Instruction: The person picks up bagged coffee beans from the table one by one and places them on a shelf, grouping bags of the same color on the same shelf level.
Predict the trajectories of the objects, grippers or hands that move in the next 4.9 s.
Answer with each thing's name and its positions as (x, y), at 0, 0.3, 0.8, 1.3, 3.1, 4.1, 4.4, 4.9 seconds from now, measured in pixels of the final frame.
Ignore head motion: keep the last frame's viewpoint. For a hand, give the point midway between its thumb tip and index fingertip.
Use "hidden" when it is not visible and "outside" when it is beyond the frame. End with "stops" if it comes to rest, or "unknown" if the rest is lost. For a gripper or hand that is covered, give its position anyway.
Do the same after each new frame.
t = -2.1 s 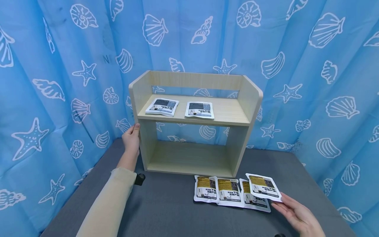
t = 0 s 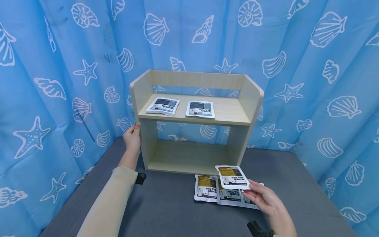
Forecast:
yellow and white coffee bag: (233, 177) (228, 177) (221, 173) (220, 169) (219, 164) stops
right hand: (250, 182) (246, 181) (240, 178) (238, 174) (231, 174) (243, 172) (255, 178) (265, 183)

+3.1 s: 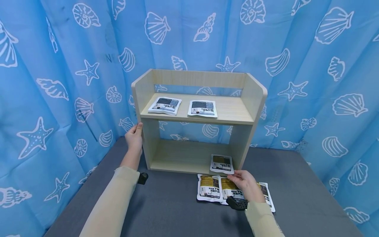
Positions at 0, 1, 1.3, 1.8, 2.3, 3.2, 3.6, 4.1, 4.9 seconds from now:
right hand: (234, 173) (245, 172) (258, 178) (269, 183) (280, 189) (289, 202) (279, 201) (271, 202) (281, 198)

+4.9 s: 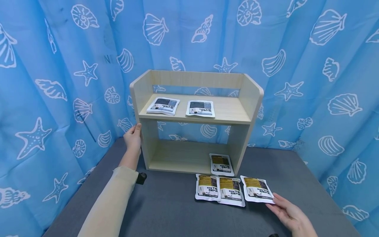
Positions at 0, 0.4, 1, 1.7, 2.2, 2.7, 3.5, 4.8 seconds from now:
yellow and white coffee bag: (257, 189) (251, 188) (236, 185) (224, 180) (216, 175) (210, 171) (202, 165) (199, 159)
right hand: (278, 197) (268, 194) (255, 189) (242, 184) (235, 178) (228, 174) (219, 168) (209, 163)

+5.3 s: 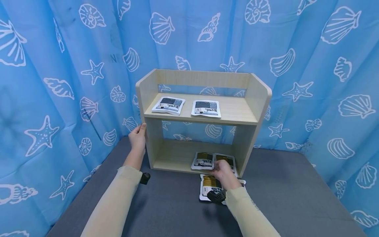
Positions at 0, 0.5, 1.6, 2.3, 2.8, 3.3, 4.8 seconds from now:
right hand: (219, 163) (224, 166) (253, 177) (264, 186) (265, 193) unknown

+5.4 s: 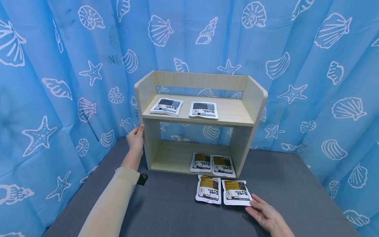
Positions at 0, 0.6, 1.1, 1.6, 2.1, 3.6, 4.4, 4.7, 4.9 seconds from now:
yellow and white coffee bag: (236, 192) (236, 189) (227, 181) (215, 173) (205, 167) (186, 164) (181, 160) stops
right hand: (251, 197) (251, 194) (246, 188) (233, 179) (223, 173) (200, 167) (195, 165) stops

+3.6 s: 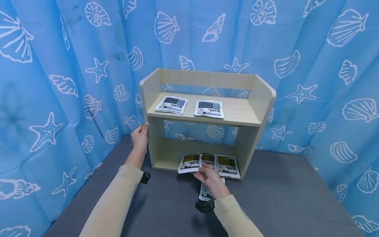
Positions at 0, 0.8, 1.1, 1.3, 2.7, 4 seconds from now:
right hand: (204, 166) (199, 165) (197, 165) (199, 165) (205, 165) (233, 174)

